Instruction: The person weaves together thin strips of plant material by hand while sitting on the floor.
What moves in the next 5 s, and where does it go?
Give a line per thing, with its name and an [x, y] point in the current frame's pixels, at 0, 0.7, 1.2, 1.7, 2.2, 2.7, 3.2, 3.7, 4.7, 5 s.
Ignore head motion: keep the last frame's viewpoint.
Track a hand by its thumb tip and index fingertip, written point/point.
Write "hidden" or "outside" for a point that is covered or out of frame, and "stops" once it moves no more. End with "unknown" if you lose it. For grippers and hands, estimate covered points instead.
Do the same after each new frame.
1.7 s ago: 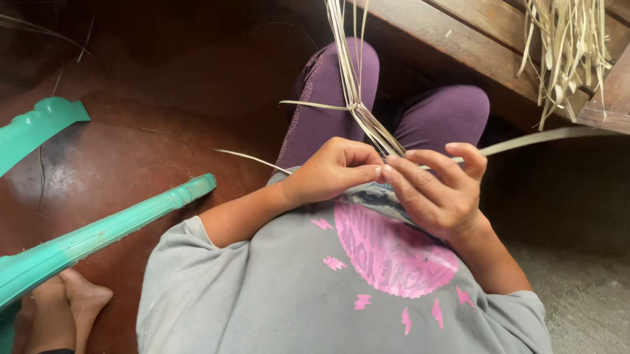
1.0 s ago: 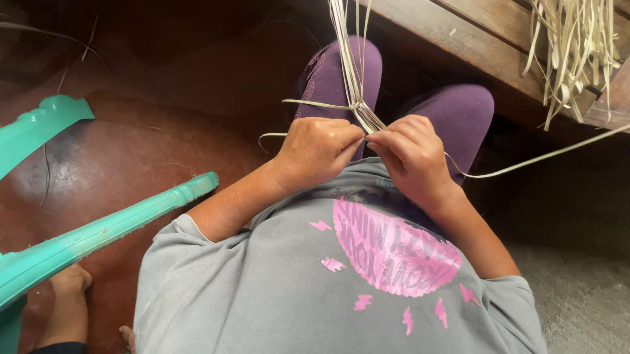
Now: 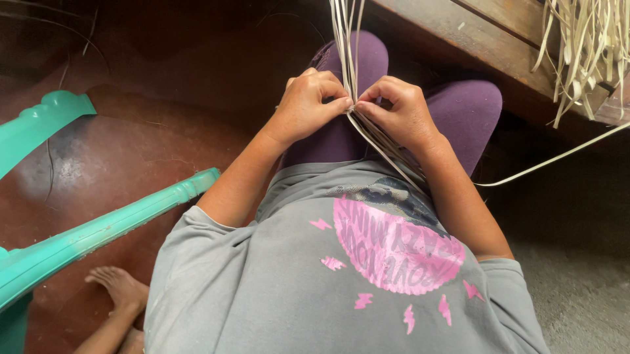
bundle of thin plant strips tied with a cross strip: [352, 106] [344, 119] [340, 111] [355, 96] [338, 95] [338, 97] [338, 97] [342, 91] [341, 98] [342, 98]
left hand: [352, 106]/[348, 107] [327, 108]/[322, 118] [331, 109]/[331, 112] [320, 99]/[324, 102] [220, 103]/[227, 104] [190, 115]/[202, 113] [178, 114]/[191, 115] [182, 114]/[191, 116] [338, 89]/[332, 93] [344, 103]/[336, 105]
right hand: [358, 104]/[364, 103] [364, 106]/[371, 108] [394, 108]/[404, 110] [490, 69]/[504, 72] [479, 76]/[492, 81] [370, 94]/[382, 103] [341, 91]/[360, 99] [364, 80]/[377, 84] [354, 88]/[369, 94] [352, 92]/[368, 96]

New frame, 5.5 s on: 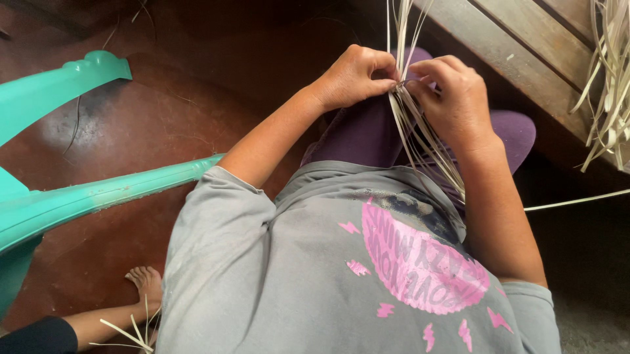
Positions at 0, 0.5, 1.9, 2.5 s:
left hand: [396, 86]/[397, 84] [383, 98]/[380, 94] [173, 102]/[175, 103] [312, 70]/[327, 53]
right hand: [411, 82]/[411, 71] [402, 89]/[408, 88] [410, 95]/[417, 92] [411, 95]/[414, 93]

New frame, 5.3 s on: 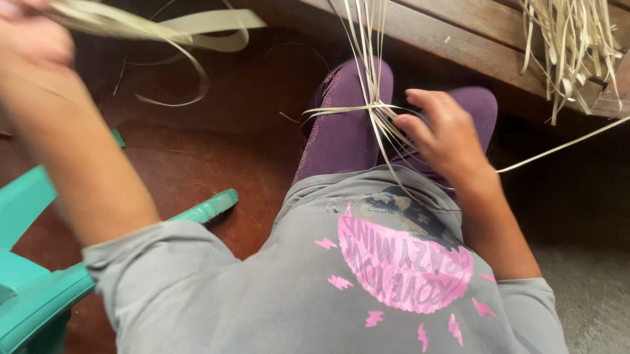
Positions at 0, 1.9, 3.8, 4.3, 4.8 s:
bundle of thin plant strips tied with a cross strip: [375, 106] [378, 112] [345, 158] stops
knotted bundle of long pale plant strips: [123, 22] [129, 196] [385, 46] [445, 14] [428, 25]
left hand: outside [33, 163]/[54, 184] unknown
right hand: [401, 118]/[410, 96] [354, 121]/[390, 104] [528, 211]/[512, 195] [542, 196]/[530, 184] [519, 216]/[509, 201]

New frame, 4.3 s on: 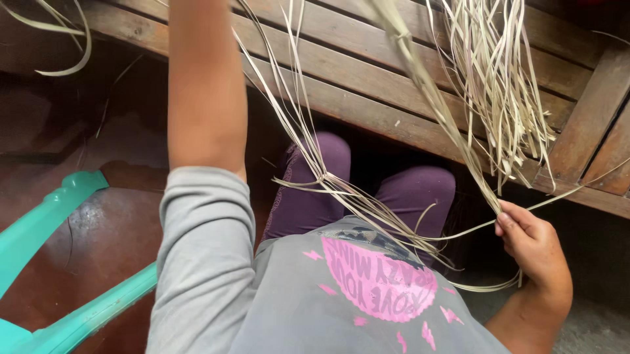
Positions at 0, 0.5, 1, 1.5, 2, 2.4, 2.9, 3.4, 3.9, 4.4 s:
knotted bundle of long pale plant strips: [402, 39] [387, 49] [383, 65] [393, 52] [399, 37] [403, 56] [399, 60] stops
right hand: [501, 215]/[491, 202] [481, 235]/[473, 219] [489, 245]/[476, 231] [495, 258]/[476, 244] [486, 263]/[467, 250] [466, 256]/[445, 245] [544, 245]/[546, 248] [432, 100]/[435, 89] [409, 68]/[410, 71] [412, 61]/[409, 54]

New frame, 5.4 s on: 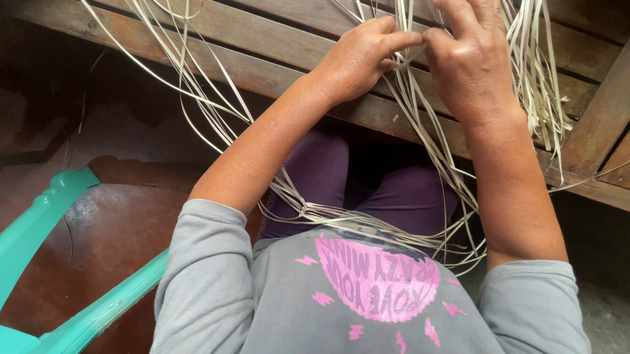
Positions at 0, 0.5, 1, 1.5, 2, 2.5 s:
knotted bundle of long pale plant strips: [404, 59] [410, 73] [419, 58] [407, 63] [389, 67] [382, 74]
left hand: [389, 68]/[422, 44] [396, 62]/[411, 63] [396, 47]/[406, 32] outside [373, 11]/[362, 12] [364, 53]/[368, 49]
right hand: [432, 30]/[437, 46] [413, 87]/[427, 94] [426, 68]/[436, 69] [411, 74]/[419, 78] [393, 73]/[395, 83] [385, 82]/[393, 77]

